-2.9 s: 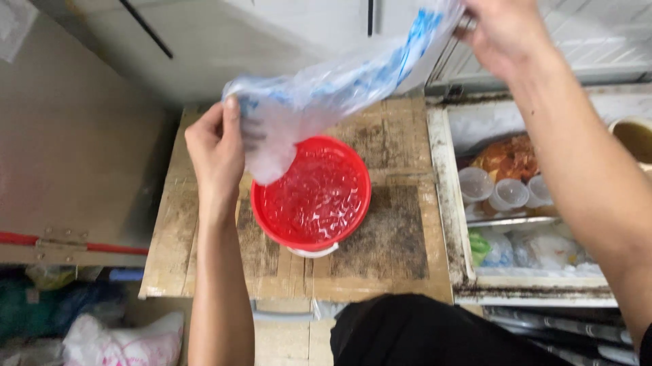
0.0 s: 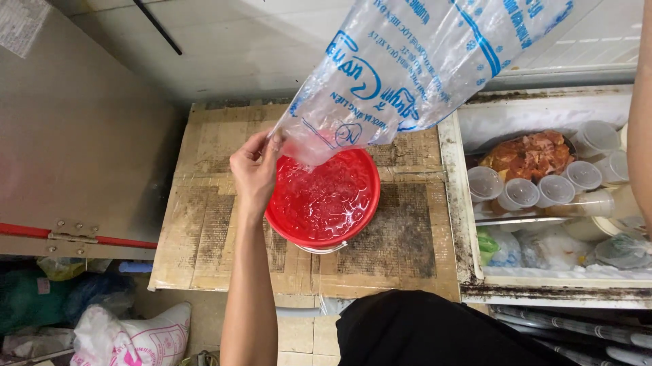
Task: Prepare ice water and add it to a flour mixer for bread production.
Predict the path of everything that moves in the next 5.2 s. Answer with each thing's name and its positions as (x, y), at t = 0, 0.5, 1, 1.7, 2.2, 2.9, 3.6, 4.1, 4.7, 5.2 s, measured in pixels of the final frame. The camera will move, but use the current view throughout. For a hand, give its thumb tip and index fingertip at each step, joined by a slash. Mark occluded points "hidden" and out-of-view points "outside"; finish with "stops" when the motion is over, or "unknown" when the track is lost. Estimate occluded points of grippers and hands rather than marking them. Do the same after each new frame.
clear plastic ice bag with blue print: (407, 66) (373, 67) (253, 69) (188, 86) (180, 96) (239, 145) (234, 119) (225, 112) (314, 102) (223, 163)
left hand: (278, 137)/(279, 129) (337, 137)/(286, 79) (246, 76)/(248, 76) (223, 117)/(236, 103) (208, 120)/(215, 107) (210, 163)/(218, 145) (214, 141)/(226, 119) (223, 144)/(230, 111) (281, 158)/(280, 144) (189, 219)/(205, 202)

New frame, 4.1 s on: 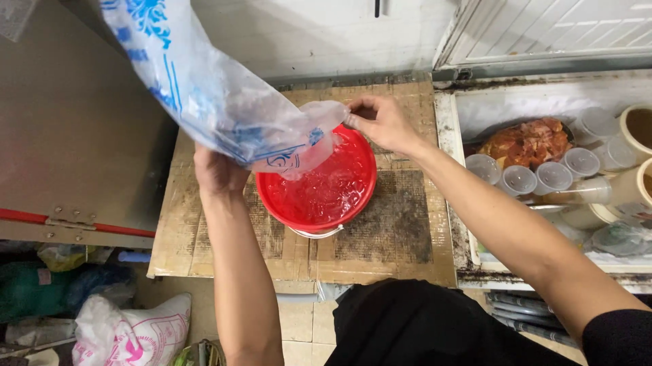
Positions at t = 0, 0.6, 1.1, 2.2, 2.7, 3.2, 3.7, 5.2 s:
clear plastic ice bag with blue print: (219, 102) (305, 93) (212, 157) (195, 196) stops
red bucket with white handle: (316, 183) (316, 183) (316, 183) (316, 173) (288, 183) (293, 175) (296, 176) (287, 166)
stained white chest freezer lid: (555, 30) (555, 30) (555, 30) (555, 30) (541, 54) (538, 59) (636, 182) (560, 185)
left hand: (214, 129)/(221, 97) (274, 145)/(273, 131) (182, 206)/(199, 191) (279, 172)/(254, 168) (253, 188)/(241, 194) (261, 184)/(248, 187) (266, 193)/(250, 189) (262, 186)/(247, 184)
right hand: (347, 120)/(346, 114) (286, 132)/(282, 103) (222, 218)/(205, 202) unknown

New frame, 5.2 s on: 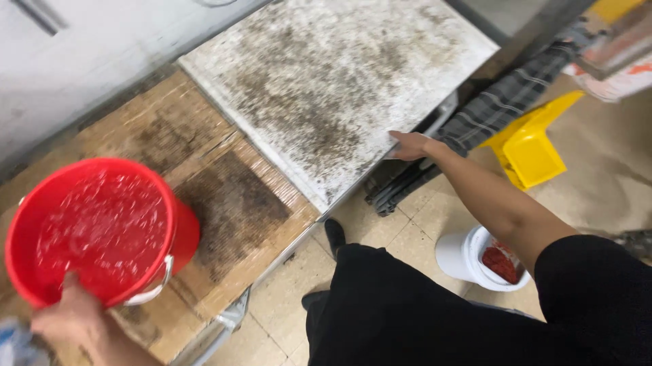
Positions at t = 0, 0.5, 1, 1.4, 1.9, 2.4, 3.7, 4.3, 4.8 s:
red bucket with white handle: (100, 234) (142, 224) (196, 210) stops
stained white chest freezer lid: (336, 86) (347, 74) stops
folded gray plaid cot: (479, 122) (479, 122) (479, 122) (479, 122) (479, 122) (479, 122) (502, 112) (492, 123) (510, 151)
right hand: (392, 157)/(391, 130) (518, 140)/(539, 101) (575, 134)/(595, 105) (585, 120)/(589, 93) (597, 69)/(611, 33) (586, 71)/(602, 41) (585, 28)/(585, 31) (561, 47)/(585, 38) (410, 78)/(405, 63)

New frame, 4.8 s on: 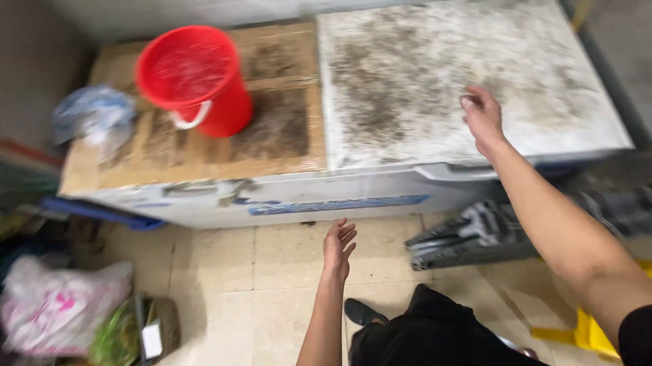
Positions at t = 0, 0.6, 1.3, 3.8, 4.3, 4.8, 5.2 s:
red bucket with white handle: (196, 79) (196, 79) (190, 63) hidden (66, 273) outside outside
left hand: (338, 225)/(345, 219) (215, 245)/(223, 233) (157, 110)/(178, 113) outside outside outside unknown
right hand: (467, 101)/(473, 87) (229, 56)/(221, 51) (123, 22)/(113, 20) unknown

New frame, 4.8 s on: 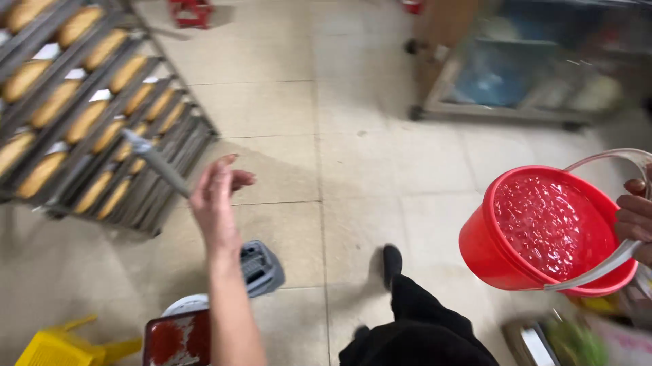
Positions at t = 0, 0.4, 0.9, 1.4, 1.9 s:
red bucket with white handle: (545, 232) (410, 83) outside outside outside
left hand: (222, 166)/(232, 158) (205, 71)/(205, 64) outside outside outside
right hand: (629, 162)/(614, 173) (422, 29)/(425, 40) outside outside outside

